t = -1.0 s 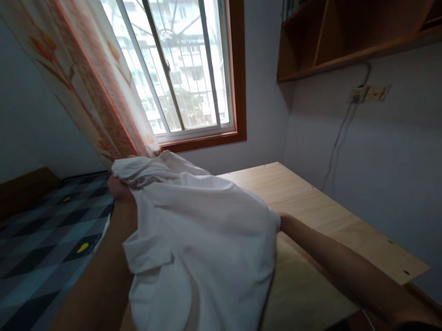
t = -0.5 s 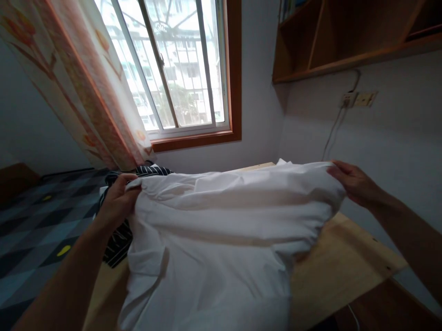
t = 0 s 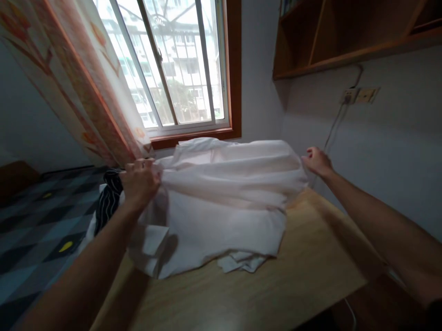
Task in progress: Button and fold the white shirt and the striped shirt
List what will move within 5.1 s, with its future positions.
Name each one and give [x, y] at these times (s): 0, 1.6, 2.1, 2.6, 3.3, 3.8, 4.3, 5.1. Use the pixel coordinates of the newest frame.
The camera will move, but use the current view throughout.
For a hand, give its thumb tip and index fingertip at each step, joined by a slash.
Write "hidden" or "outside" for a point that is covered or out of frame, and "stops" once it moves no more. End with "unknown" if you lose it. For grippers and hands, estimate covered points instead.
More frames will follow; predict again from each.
white button-up shirt: [218, 202] [228, 243] [233, 247] [234, 234] [221, 232] [223, 236] [224, 236] [237, 236]
left hand: [158, 170]/[150, 160] [148, 315]/[155, 317] [230, 236]/[233, 223] [233, 216]/[232, 203] [275, 266]/[266, 237] [279, 277]/[274, 274] [292, 291]/[287, 284] [258, 189]/[252, 184]

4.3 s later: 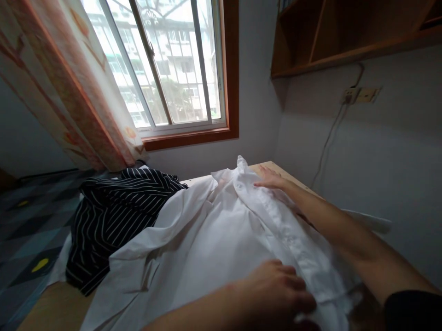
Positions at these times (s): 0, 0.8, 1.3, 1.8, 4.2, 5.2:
white button-up shirt: [224, 250] [239, 247] [247, 237] [229, 239] [245, 253] [252, 265]
left hand: [307, 319]/[300, 309] [261, 195]/[254, 189] [254, 153]/[253, 153] [225, 170]/[223, 166] unknown

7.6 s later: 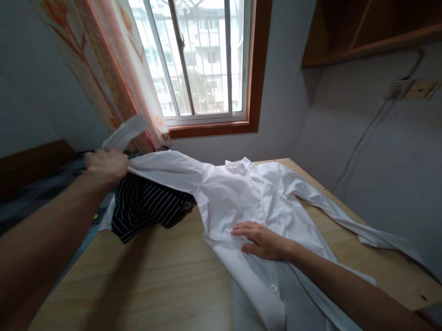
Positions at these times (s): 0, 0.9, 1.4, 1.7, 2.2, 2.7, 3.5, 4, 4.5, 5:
white button-up shirt: [262, 234] [246, 234] [245, 233] [247, 229] [246, 226] [245, 226] [251, 225] [250, 227] [249, 228] [247, 224]
left hand: [148, 158]/[138, 164] [181, 282]/[201, 263] [238, 217]/[236, 200] [232, 237]/[233, 213] [235, 175]/[240, 169] [227, 168]/[226, 178] [229, 168]/[226, 169] [223, 167]/[218, 168] [222, 180]/[219, 175] [214, 162]/[214, 166]
right hand: [242, 251]/[230, 237] [286, 240]/[279, 224] [255, 209]/[257, 195] [258, 208]/[263, 202] [247, 175]/[238, 169] [232, 174]/[235, 172] [276, 160]/[278, 163] [276, 166]/[275, 170] [278, 179]/[281, 173] [283, 167]/[285, 163]

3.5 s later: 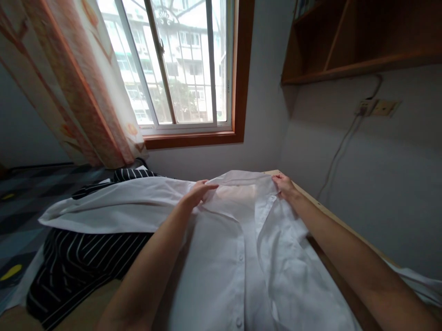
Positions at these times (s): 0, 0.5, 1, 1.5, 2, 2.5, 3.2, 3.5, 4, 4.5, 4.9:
white button-up shirt: [249, 257] [248, 261] [248, 263] [245, 259] [243, 258] [241, 255] [241, 259] [240, 259] [241, 254] stops
left hand: [219, 187]/[215, 187] [212, 185]/[206, 187] [210, 202]/[207, 195] [201, 181]/[201, 185] [206, 180]/[203, 184] [197, 174]/[192, 172] [224, 219]/[225, 206] [228, 218]/[223, 205] [226, 194]/[229, 189] [229, 192]/[229, 192] [224, 195]/[228, 189]
right hand: [269, 175]/[272, 178] [270, 181]/[270, 185] [274, 196]/[275, 188] [279, 183]/[280, 179] [276, 193]/[274, 193] [272, 181]/[273, 180] [255, 206]/[253, 196] [254, 204]/[254, 194] [233, 192]/[237, 187] [238, 190]/[236, 189] [239, 192]/[238, 193]

